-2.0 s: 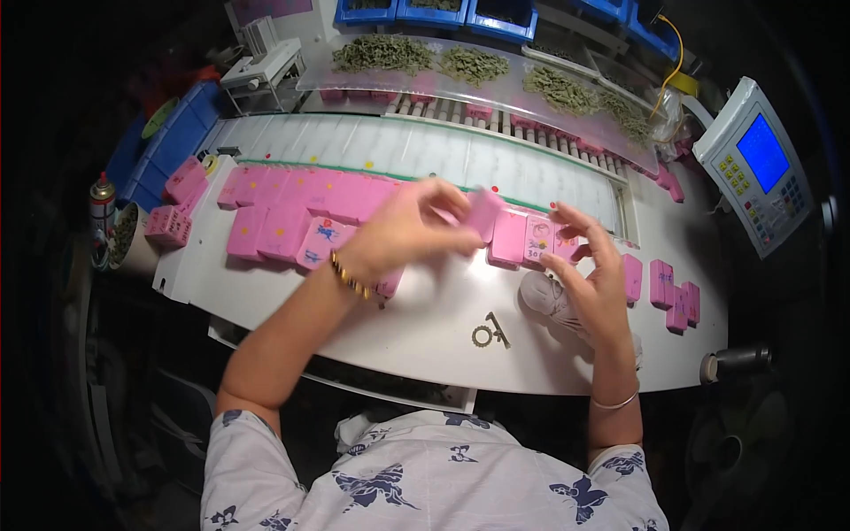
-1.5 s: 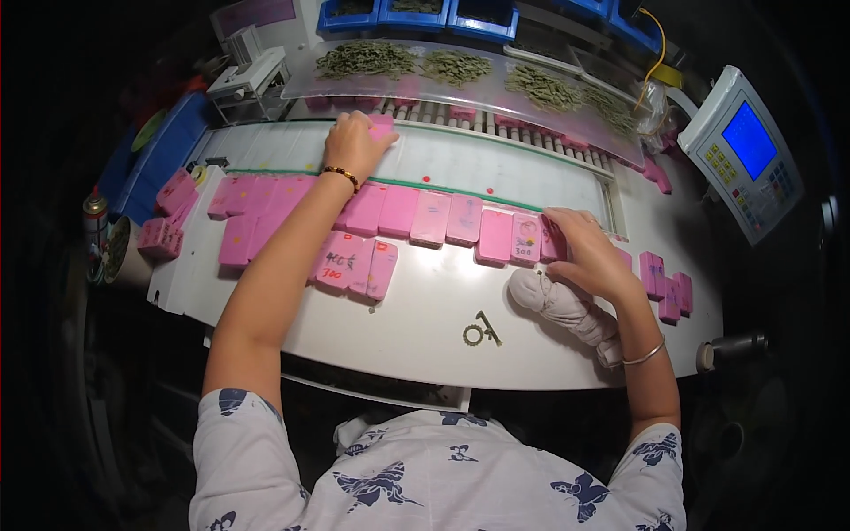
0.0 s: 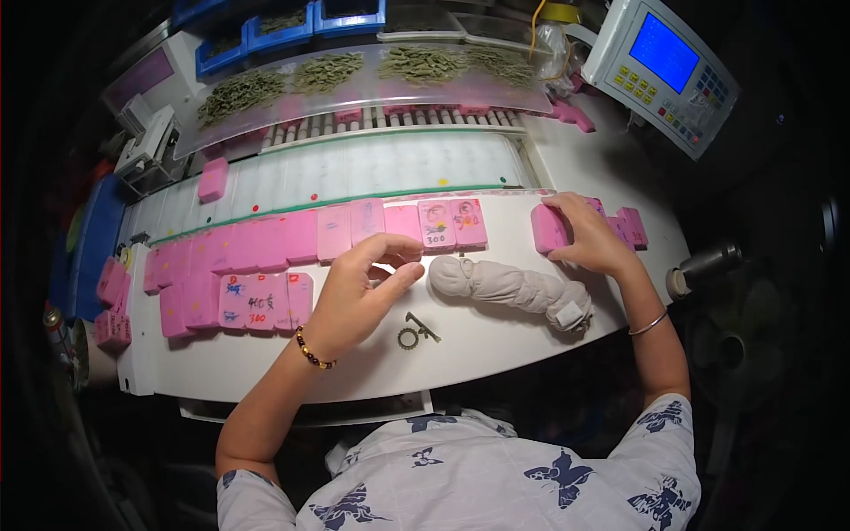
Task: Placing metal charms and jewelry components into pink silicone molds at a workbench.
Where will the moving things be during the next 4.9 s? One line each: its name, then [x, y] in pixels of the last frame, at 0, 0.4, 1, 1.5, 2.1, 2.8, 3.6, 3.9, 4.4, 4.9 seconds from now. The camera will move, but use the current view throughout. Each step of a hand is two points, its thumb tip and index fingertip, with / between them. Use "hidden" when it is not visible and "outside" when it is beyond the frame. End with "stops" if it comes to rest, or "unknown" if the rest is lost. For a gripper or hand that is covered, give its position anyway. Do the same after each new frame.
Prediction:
pink silicone mold with blue and yellow core: [549, 228] [432, 254] [348, 317] [351, 322] [350, 319] [303, 326] [313, 334] [308, 333] [314, 341] [344, 364]
yellow and pink ring-shaped mold insert: hidden hidden hidden hidden hidden [341, 287] [359, 304] [362, 317] [394, 308] [396, 283]
olive green ring casting with stem: hidden hidden hidden hidden hidden [344, 280] [356, 304] [361, 318] [394, 304] [395, 283]
left hand: [416, 271]/[417, 249] [430, 283]/[425, 242] [367, 337]/[372, 298] [377, 336]/[374, 296] [381, 312]/[373, 299] [319, 249]/[353, 250] [334, 247]/[348, 245] [320, 248]/[331, 243] [334, 243]/[371, 270] [381, 288]/[385, 285]
right hand: [555, 252]/[547, 201] [479, 266]/[460, 207] [407, 318]/[386, 303] [413, 328]/[404, 313] [412, 327]/[403, 317] [408, 335]/[397, 330] [362, 313]/[353, 285] [369, 323]/[360, 307] [406, 320]/[403, 299] [419, 268]/[405, 232]

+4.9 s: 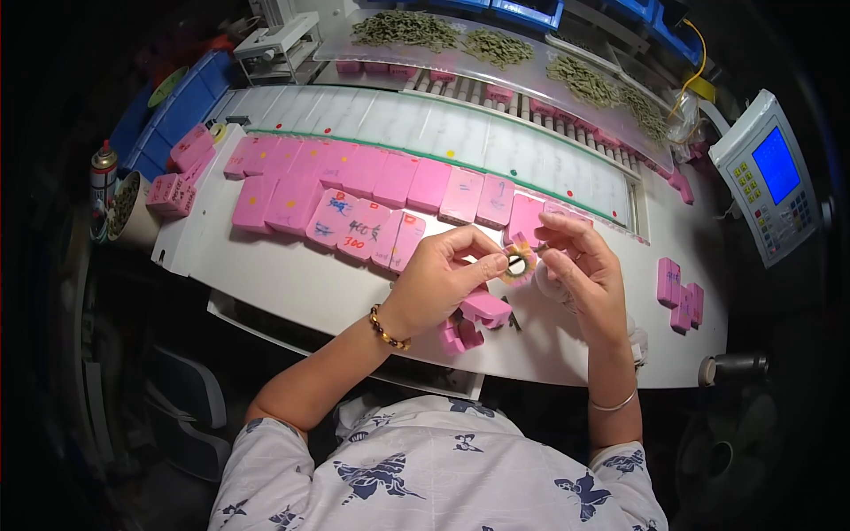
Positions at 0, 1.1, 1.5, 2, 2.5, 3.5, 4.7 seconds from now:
pink silicone mold with blue and yellow core: [475, 319] [485, 307] [487, 307] [477, 315] [495, 294] [490, 306] [498, 288]
yellow and pink ring-shaped mold insert: [517, 264] [507, 255] [503, 264] [508, 273] [500, 249] [487, 258] hidden
olive green ring casting with stem: [515, 263] [505, 251] [501, 253] [508, 266] [510, 245] [493, 234] [523, 253]
left hand: [501, 263]/[501, 261] [493, 242]/[492, 243] [488, 237]/[489, 238] [497, 254]/[495, 246] [474, 215]/[480, 220] [494, 246]/[497, 233] [502, 253]/[510, 245]
right hand: [546, 259]/[544, 222] [549, 241]/[547, 229] [544, 244]/[534, 240] [523, 250]/[514, 248] [533, 235]/[520, 236] [524, 235]/[513, 233] [525, 255]/[521, 269]

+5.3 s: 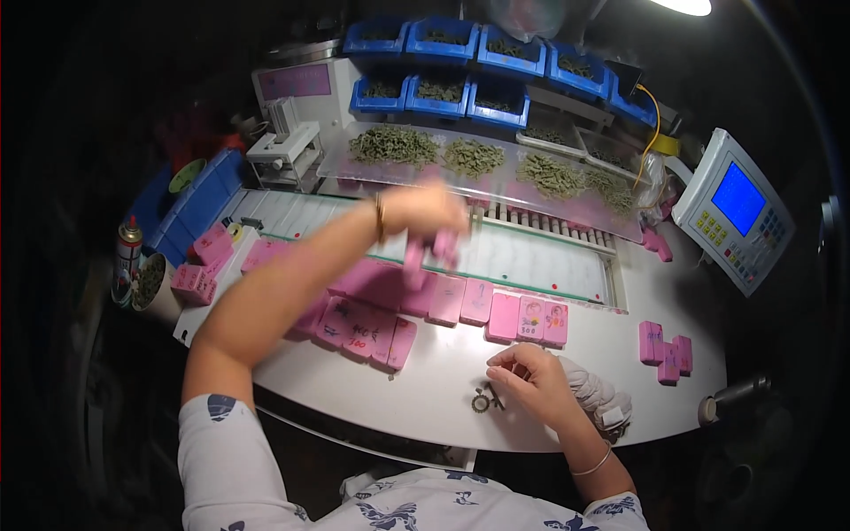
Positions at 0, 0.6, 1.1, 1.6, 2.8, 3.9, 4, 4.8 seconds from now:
pink silicone mold with blue and yellow core: [428, 255] [493, 329] [476, 394] [458, 393] [482, 353] [476, 353] [478, 350] [455, 335]
yellow and pink ring-shaped mold insert: hidden [510, 293] [520, 331] [538, 313] stops
tied white cloth powder pouch: [591, 393] [591, 393] [591, 393] [591, 393] [557, 375] [535, 343] [541, 344] [559, 371]
left hand: [464, 224]/[457, 231] [508, 277]/[516, 269] [479, 343]/[483, 320] [457, 338]/[464, 326] [466, 291]/[506, 324] [458, 296]/[497, 321] [456, 288]/[502, 314] [415, 285]/[459, 301]
right hand: [491, 372]/[495, 368] [541, 333]/[536, 321] [534, 333]/[530, 331] [542, 323]/[547, 313] [561, 387]/[541, 354] [529, 361]/[509, 332] [526, 364]/[507, 335] [561, 381]/[535, 361]

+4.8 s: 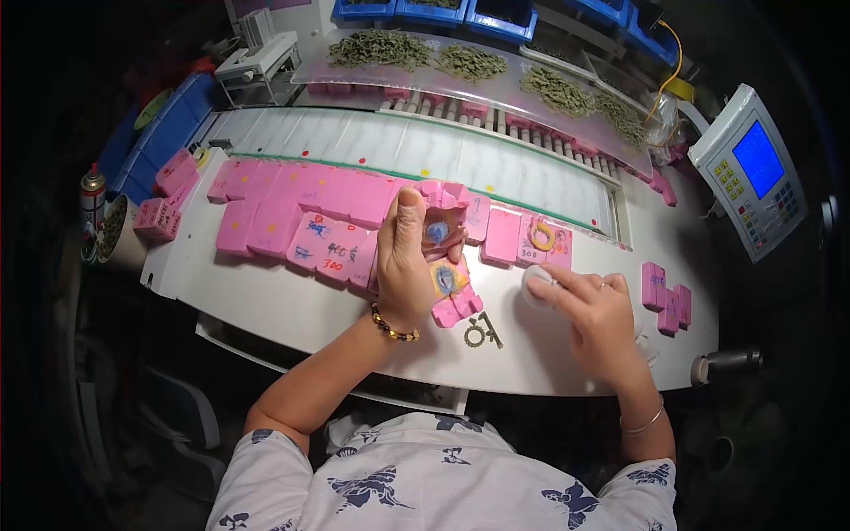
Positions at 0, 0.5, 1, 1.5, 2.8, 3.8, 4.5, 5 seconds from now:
pink silicone mold with blue and yellow core: [446, 255] [473, 294] [474, 293] [485, 299] [511, 289] [511, 282] [523, 276] [522, 278]
yellow and pink ring-shaped mold insert: [542, 236] [541, 232] [534, 245] [487, 282] [509, 276] hidden [521, 275] [525, 277]
tied white cloth powder pouch: [574, 305] [619, 326] stops
left hand: [399, 192]/[451, 213] [450, 219]/[491, 254] [452, 221]/[492, 254] [458, 223]/[496, 263] [501, 265]/[502, 238] [507, 243]/[508, 231] [519, 247]/[522, 236] [511, 250]/[527, 239]
right hand: [564, 316]/[536, 290] [545, 233]/[535, 212] [543, 241]/[550, 234] [505, 274]/[504, 262] [518, 272]/[536, 217] [514, 263]/[532, 247] [529, 261]/[543, 241] [524, 292]/[544, 256]

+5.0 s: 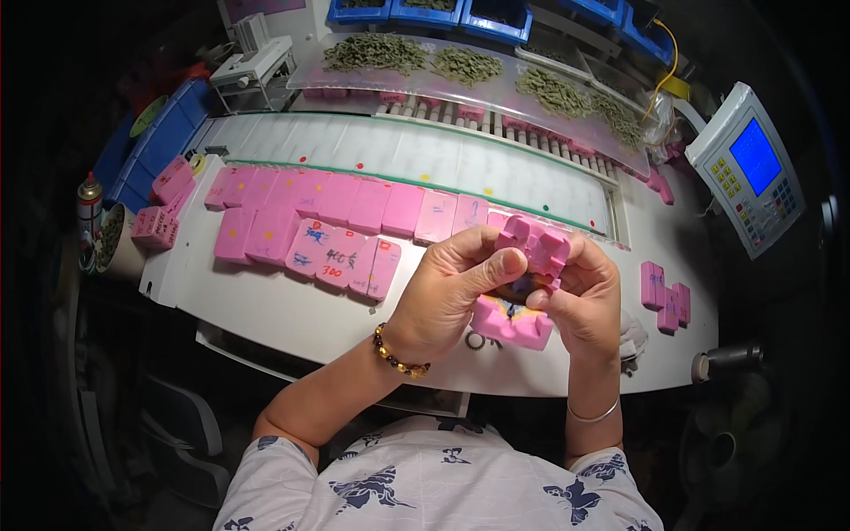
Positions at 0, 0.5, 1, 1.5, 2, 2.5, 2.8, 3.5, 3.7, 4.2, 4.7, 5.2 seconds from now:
pink silicone mold with blue and yellow core: [523, 281] [533, 267] [532, 262] [517, 287] [511, 291] [508, 288] [509, 290] [503, 282] [503, 281] [504, 285] [512, 285] [511, 300]
yellow and pink ring-shaped mold insert: [526, 281] [530, 249] [524, 258] [513, 270] [505, 276] [503, 283] [503, 286] stops
left hand: [512, 254]/[527, 243] [520, 257]/[525, 215] [503, 251]/[509, 219] [502, 281]/[505, 231] [496, 287]/[500, 233] [497, 268]/[500, 249] [497, 271]/[500, 248] [496, 270]/[500, 253] [498, 269]/[502, 261] [499, 274]/[501, 258] [501, 283]/[500, 244] [485, 289]/[492, 244]
right hand: [525, 295]/[544, 260] [546, 247]/[548, 231] [531, 268]/[542, 241] [521, 278]/[530, 250] [526, 271]/[524, 248] [515, 281]/[522, 252] [516, 279]/[525, 254] [513, 287]/[521, 254] [518, 286]/[524, 255] [517, 287]/[520, 260] [520, 284]/[530, 264] [514, 302]/[519, 272]

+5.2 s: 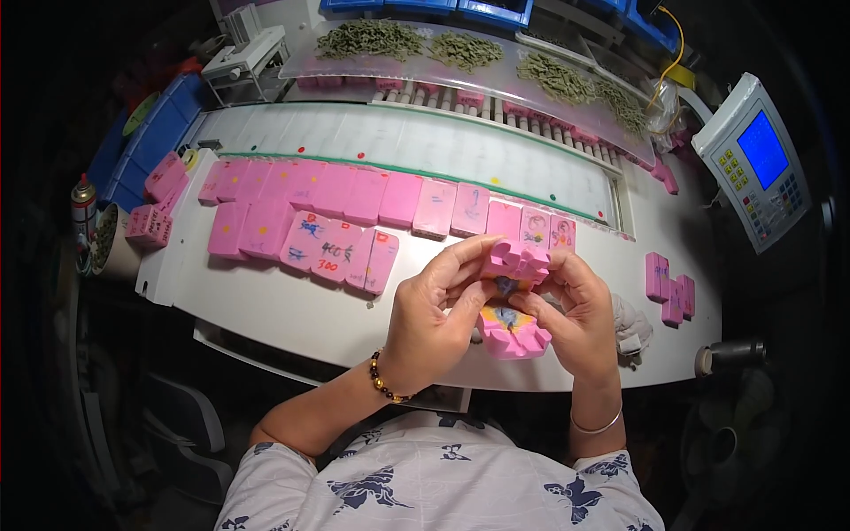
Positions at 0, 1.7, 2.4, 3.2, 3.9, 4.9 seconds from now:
pink silicone mold with blue and yellow core: [515, 299] [521, 317] [310, 123] [272, 106] stops
left hand: [487, 283]/[495, 236] [489, 322]/[500, 274] [322, 129]/[304, 127] [464, 248]/[473, 210] [496, 294]/[509, 276] [482, 307]/[491, 293]
right hand: [517, 296]/[523, 265] [521, 328]/[537, 283] [588, 250]/[595, 221] [563, 267]/[566, 214] [561, 265]/[569, 211] [660, 331]/[681, 274]

